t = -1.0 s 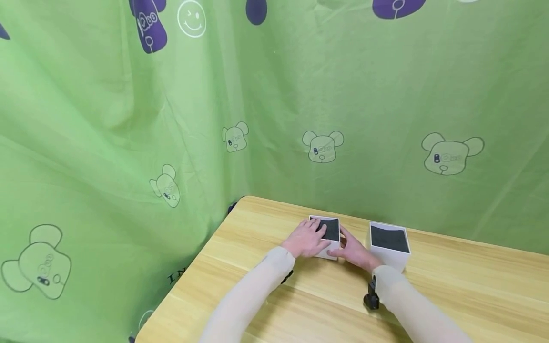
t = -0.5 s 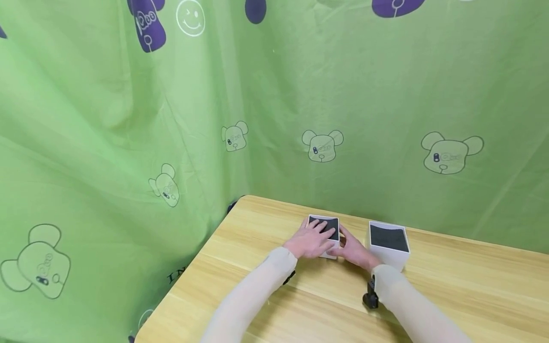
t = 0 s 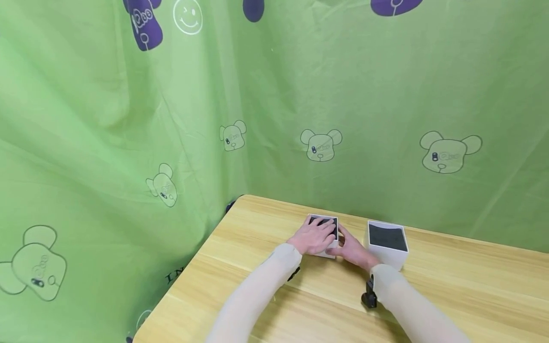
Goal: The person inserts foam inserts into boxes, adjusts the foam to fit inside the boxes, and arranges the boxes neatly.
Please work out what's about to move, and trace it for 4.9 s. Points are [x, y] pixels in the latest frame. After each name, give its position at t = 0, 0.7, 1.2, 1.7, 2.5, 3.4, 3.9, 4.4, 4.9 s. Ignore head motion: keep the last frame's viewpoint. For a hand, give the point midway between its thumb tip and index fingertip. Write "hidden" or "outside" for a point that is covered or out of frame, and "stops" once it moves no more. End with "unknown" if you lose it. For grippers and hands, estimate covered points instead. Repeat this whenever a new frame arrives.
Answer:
left hand: [348, 229] [346, 235] [343, 235] [342, 235] [335, 233] [329, 236] [329, 237] [339, 238] [340, 233]

